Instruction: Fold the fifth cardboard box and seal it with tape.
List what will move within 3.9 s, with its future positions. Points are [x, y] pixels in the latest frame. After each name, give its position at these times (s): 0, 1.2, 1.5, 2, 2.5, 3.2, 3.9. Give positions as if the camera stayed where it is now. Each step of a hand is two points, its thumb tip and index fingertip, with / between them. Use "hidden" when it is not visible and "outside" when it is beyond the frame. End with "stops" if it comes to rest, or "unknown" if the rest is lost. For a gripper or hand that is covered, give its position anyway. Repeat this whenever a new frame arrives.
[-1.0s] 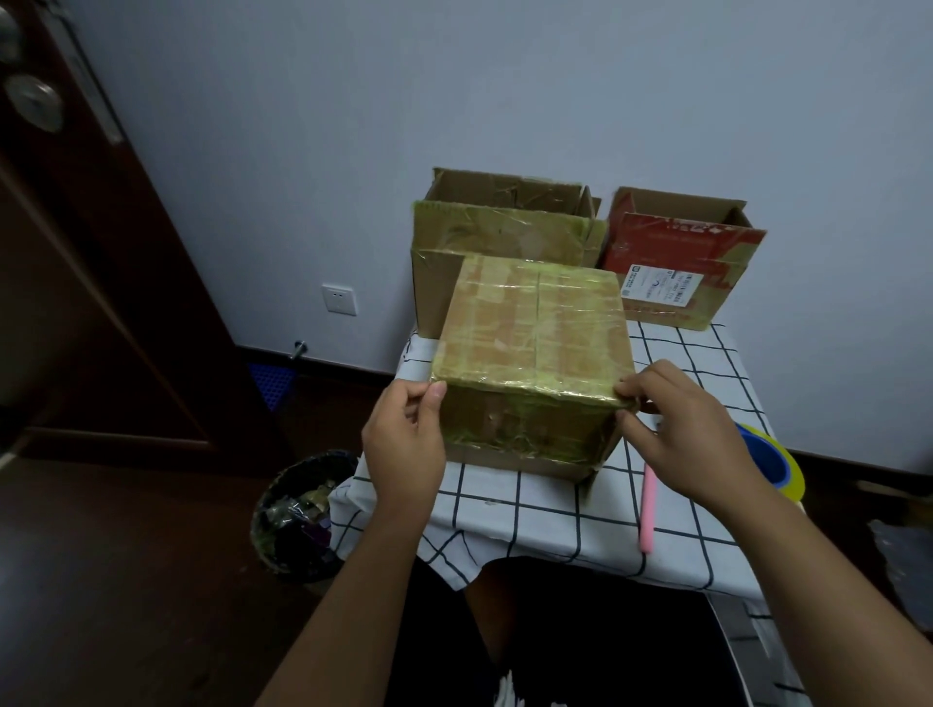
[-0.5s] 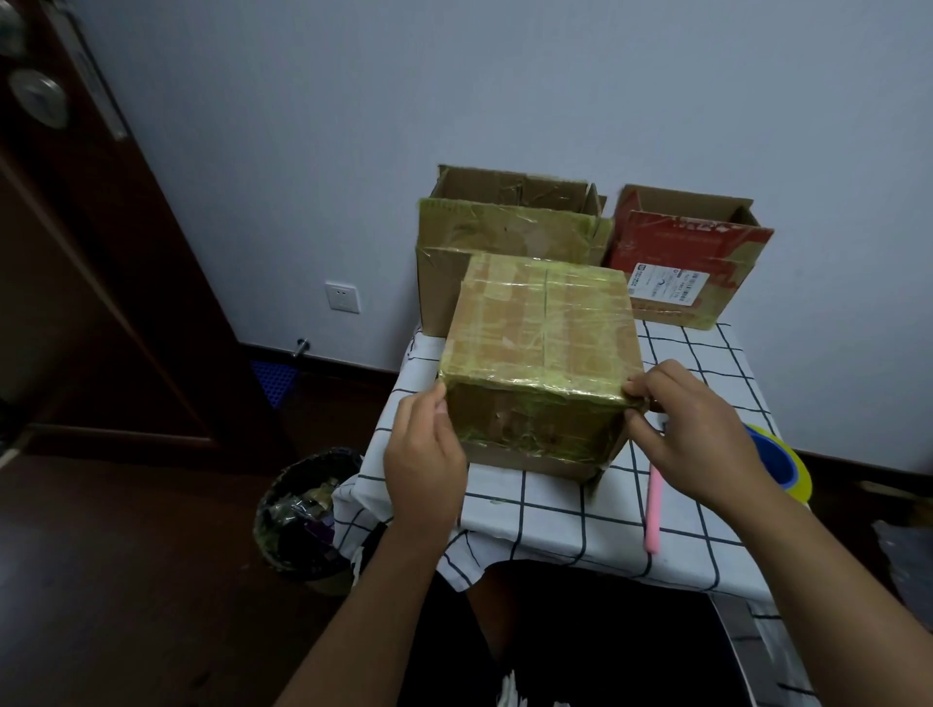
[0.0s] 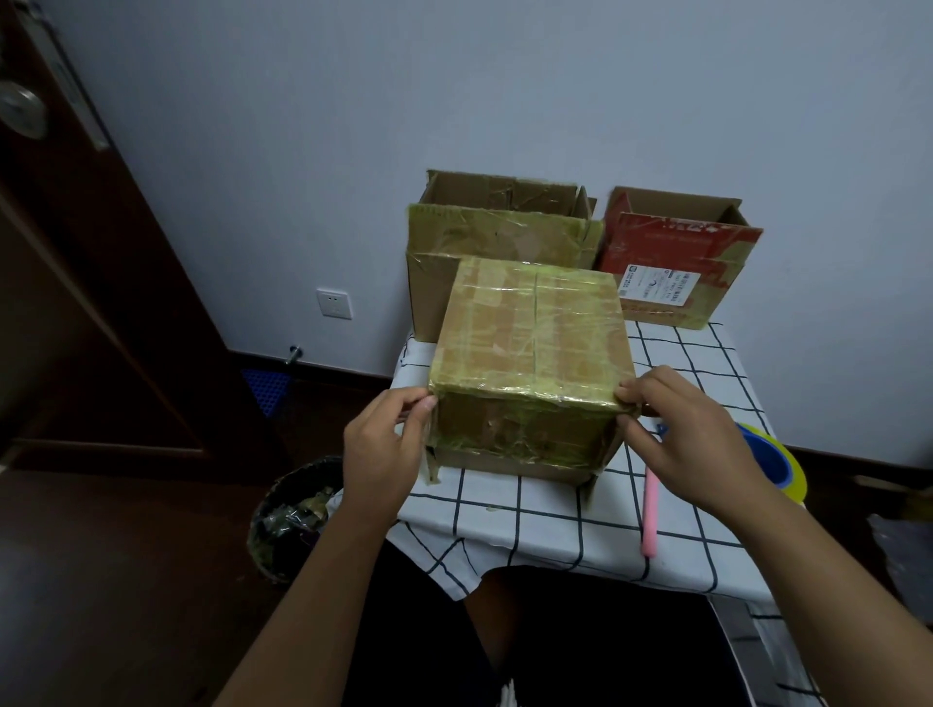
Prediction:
brown taped cardboard box with barcode: [528, 367] [531, 369] [539, 372] [554, 331] [580, 342] [726, 355] [688, 291]
left hand: [423, 401]/[426, 393] [438, 385]/[433, 380] [457, 394]/[426, 342] [479, 381]/[467, 348] [442, 428]/[448, 411] [645, 382]/[588, 316] [632, 339]/[606, 293]
right hand: [623, 422]/[620, 402] [616, 418]/[616, 396] [616, 403]/[649, 344] [626, 387]/[657, 339] [712, 392]/[644, 385] [811, 392]/[811, 351] [746, 327]/[780, 289]

